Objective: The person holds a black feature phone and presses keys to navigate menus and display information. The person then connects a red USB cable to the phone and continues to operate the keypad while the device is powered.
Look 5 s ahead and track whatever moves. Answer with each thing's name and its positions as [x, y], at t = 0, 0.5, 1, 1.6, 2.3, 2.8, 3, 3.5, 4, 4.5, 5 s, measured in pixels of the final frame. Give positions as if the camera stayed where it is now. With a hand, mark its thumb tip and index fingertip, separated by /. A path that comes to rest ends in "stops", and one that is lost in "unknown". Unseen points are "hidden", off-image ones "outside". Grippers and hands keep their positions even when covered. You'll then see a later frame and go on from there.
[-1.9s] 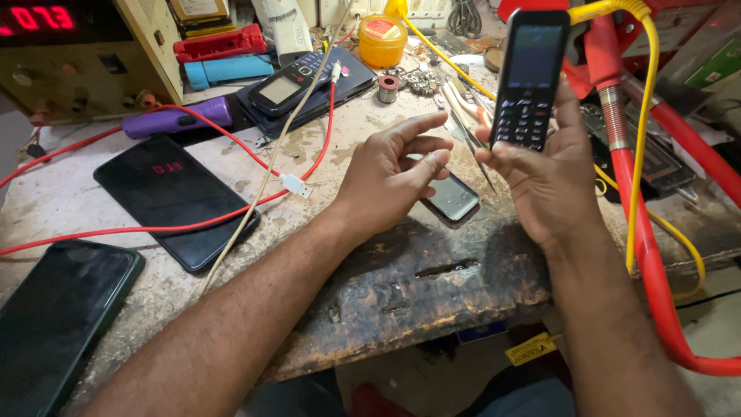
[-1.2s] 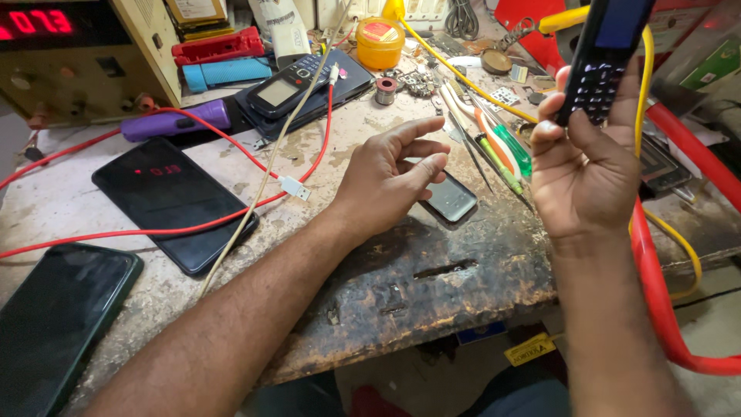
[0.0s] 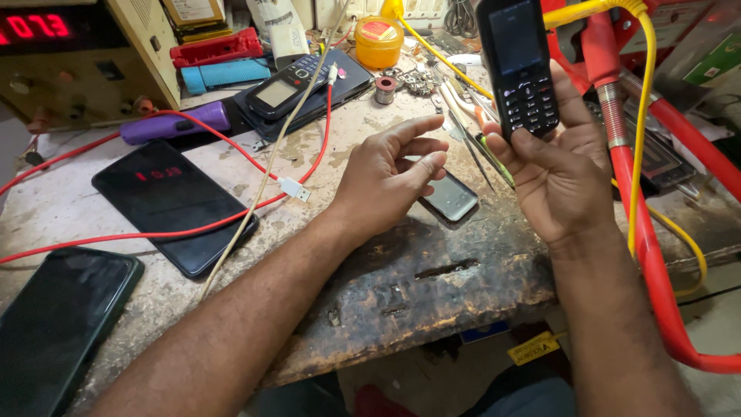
black feature phone: [519, 67] [530, 63] [528, 64] [538, 63] [471, 102] [476, 101] [476, 105] [477, 110] stops
right hand: [518, 133]/[543, 63] [522, 131]/[557, 60] [529, 126]/[549, 66] [532, 125]/[557, 61] [452, 169]/[483, 98] [457, 169]/[483, 99] [456, 172]/[477, 100] [491, 142]/[477, 108] stops

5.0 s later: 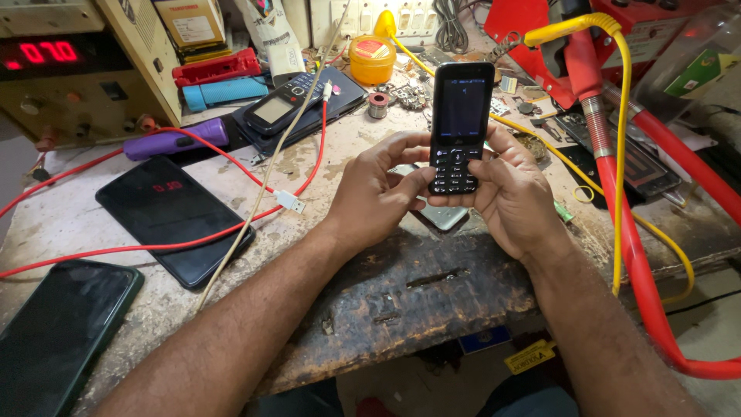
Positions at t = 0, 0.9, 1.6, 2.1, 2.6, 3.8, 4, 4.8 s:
black feature phone: [461, 129] [450, 136] [446, 136] [447, 136] [447, 137] [448, 139] [455, 142] [448, 138]
left hand: [431, 174]/[436, 139] [427, 155]/[439, 154] [432, 159]/[438, 154] [431, 160]/[437, 152] [430, 157]/[439, 154] [434, 168]/[438, 157] [440, 175]/[444, 159] [431, 165]/[439, 154]
right hand: [473, 158]/[459, 128] [463, 166]/[449, 130] [434, 204]/[445, 132] [432, 204]/[445, 131] [433, 204]/[445, 132] [456, 171]/[447, 134] [460, 169]/[453, 133] [432, 206]/[444, 132]

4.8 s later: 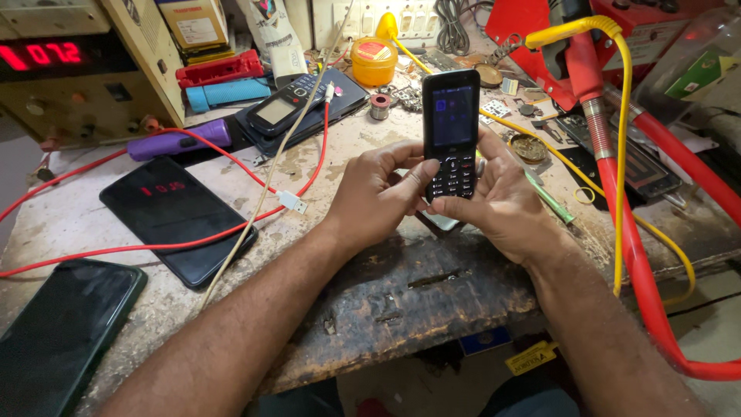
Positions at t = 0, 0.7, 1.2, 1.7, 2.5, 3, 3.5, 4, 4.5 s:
right hand: [435, 207]/[447, 133] [435, 206]/[446, 134] [461, 172]/[445, 132] [468, 165]/[448, 130] [465, 166]/[445, 132] [453, 182]/[442, 136] [432, 210]/[441, 137] [459, 176]/[442, 132] [457, 177]/[443, 134]

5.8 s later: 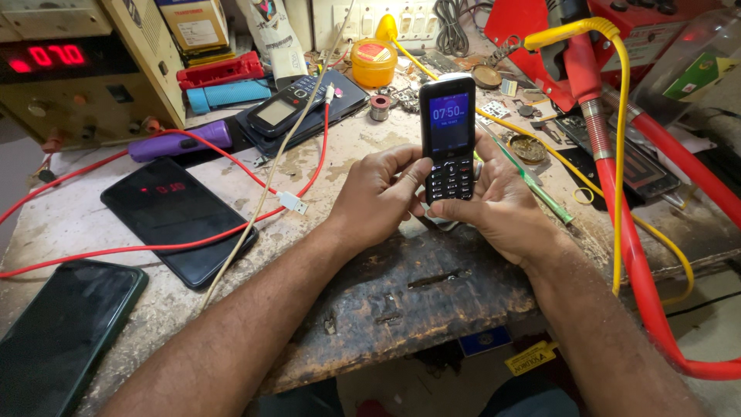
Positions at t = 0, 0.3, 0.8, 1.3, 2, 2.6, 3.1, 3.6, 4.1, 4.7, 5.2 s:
left hand: [429, 163]/[440, 162] [429, 163]/[440, 161] [429, 162]/[441, 161] [429, 162]/[440, 162] [432, 165]/[442, 163] [430, 164]/[439, 163] [430, 161]/[438, 162] [438, 196]/[434, 138] [432, 197]/[431, 139] [434, 190]/[436, 149] [433, 202]/[437, 144]
right hand: [435, 210]/[445, 135] [434, 210]/[446, 132] [433, 210]/[445, 134] [432, 209]/[444, 134] [491, 139]/[442, 138] [468, 153]/[438, 147] [457, 170]/[437, 142] [458, 166]/[447, 128] stops

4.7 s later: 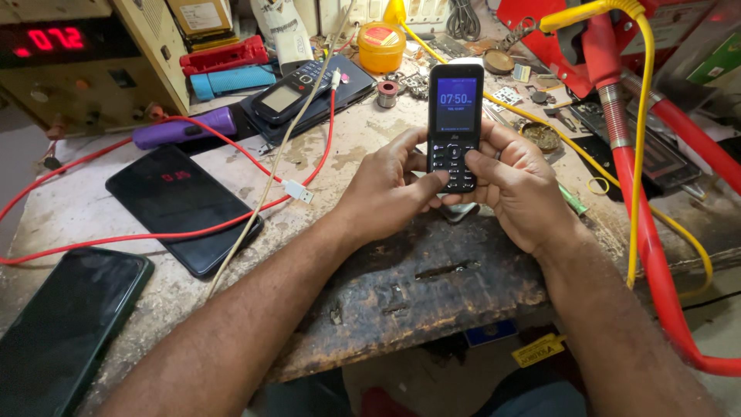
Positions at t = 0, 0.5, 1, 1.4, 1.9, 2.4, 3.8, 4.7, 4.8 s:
left hand: [445, 179]/[447, 136] [443, 190]/[449, 131] [450, 185]/[437, 116] [442, 198]/[440, 112] [450, 186]/[449, 113] [443, 157]/[452, 128] [444, 152]/[449, 135] [449, 163]/[456, 133] [448, 163]/[456, 133]
right hand: [471, 151]/[453, 126] [472, 149]/[455, 121] [474, 151]/[456, 118] [478, 156]/[456, 116] [481, 143]/[463, 114] [478, 158]/[459, 118] [441, 197]/[451, 115] [468, 160]/[461, 130] [468, 160]/[460, 129]

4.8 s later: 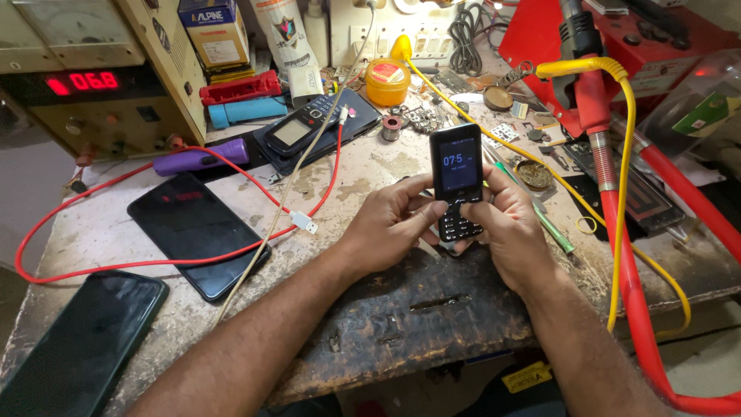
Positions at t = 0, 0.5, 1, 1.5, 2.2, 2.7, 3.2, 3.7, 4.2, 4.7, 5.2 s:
black feature phone: [459, 185] [450, 179] [451, 181] [454, 176] [453, 177] [453, 176] [454, 176] [453, 174] [455, 165] stops
left hand: [443, 207]/[452, 179] [435, 198]/[445, 176] [438, 199]/[445, 179] [435, 197]/[447, 175] [435, 199]/[448, 174] [435, 198]/[447, 173] [436, 198]/[447, 174] [434, 192]/[447, 174] [433, 190]/[441, 165] [430, 187]/[439, 164] [437, 203]/[445, 166]
right hand: [462, 205]/[456, 175] [437, 240]/[451, 162] [437, 240]/[449, 162] [436, 235]/[450, 161] [436, 234]/[450, 160] [437, 234]/[452, 161] [438, 234]/[453, 160] [440, 230]/[447, 161] [442, 221]/[444, 173] [462, 202]/[448, 172] [444, 225]/[451, 168]

